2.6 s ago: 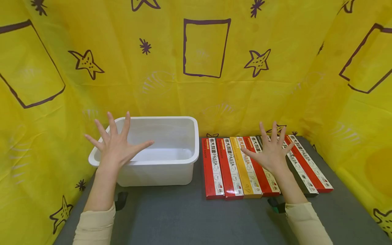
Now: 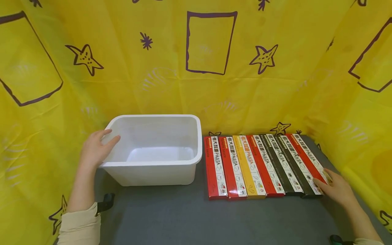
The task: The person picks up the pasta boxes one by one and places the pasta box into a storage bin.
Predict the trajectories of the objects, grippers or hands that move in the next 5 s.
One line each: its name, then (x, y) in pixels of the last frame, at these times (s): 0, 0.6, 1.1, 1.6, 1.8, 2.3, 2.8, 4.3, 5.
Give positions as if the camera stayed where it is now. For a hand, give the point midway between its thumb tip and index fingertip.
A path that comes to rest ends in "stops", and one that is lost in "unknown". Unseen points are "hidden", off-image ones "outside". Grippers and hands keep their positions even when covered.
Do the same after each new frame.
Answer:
red pasta box: (309, 160) (309, 159) (310, 157) (311, 158) (311, 157) (311, 158) (313, 153) (233, 136) (189, 137)
right hand: (320, 174) (321, 175) (325, 177) (326, 181) (326, 181) (328, 178) (332, 172) (258, 149) (216, 142)

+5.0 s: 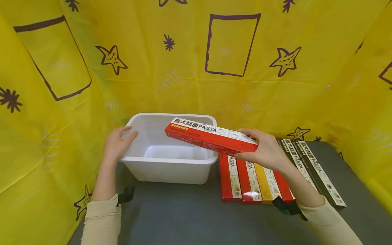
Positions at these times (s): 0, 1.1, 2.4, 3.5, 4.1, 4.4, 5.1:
red pasta box: (211, 136) (175, 146) hidden hidden hidden hidden hidden
right hand: (234, 143) (189, 139) (192, 136) (254, 158) (282, 164) (297, 168) (323, 177)

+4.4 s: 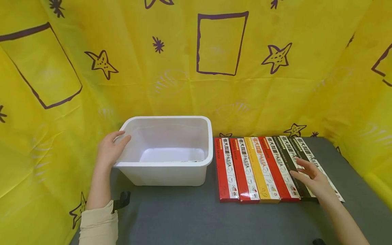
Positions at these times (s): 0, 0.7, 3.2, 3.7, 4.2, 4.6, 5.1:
black pasta box: (312, 162) (312, 162) (313, 163) (314, 163) (315, 160) (311, 154) (291, 143)
right hand: (294, 166) (320, 174) (329, 186) (331, 182) (333, 178) (331, 170) (310, 160)

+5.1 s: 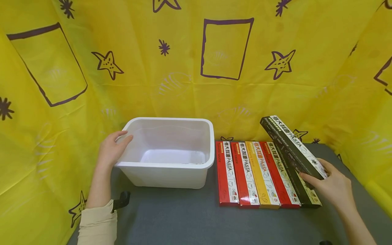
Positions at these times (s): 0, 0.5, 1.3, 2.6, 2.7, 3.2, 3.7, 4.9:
black pasta box: (293, 148) (273, 142) (246, 139) (190, 138) (188, 140) (183, 145) (174, 155) (174, 155)
right hand: (311, 166) (291, 160) (263, 152) (209, 140) (205, 140) (191, 140) (185, 138) (234, 147)

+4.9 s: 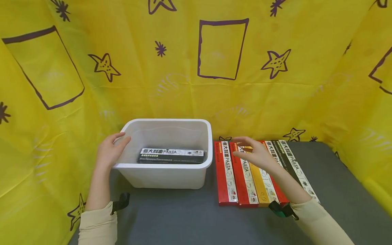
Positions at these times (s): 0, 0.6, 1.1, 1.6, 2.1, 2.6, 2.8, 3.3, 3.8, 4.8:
right hand: (231, 147) (256, 163) (271, 173) (288, 176) (300, 181) (300, 183) (301, 183) (301, 183) (303, 184) (304, 187)

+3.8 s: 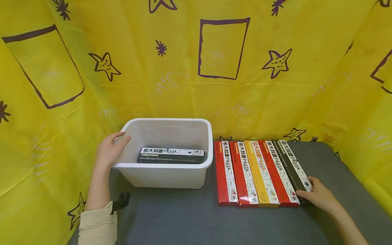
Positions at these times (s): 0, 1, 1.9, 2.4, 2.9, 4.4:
black pasta box: (293, 167) (294, 168) (297, 168) (299, 164) (290, 157) (238, 141)
right hand: (303, 184) (304, 187) (309, 181) (313, 175) (304, 169) (254, 149)

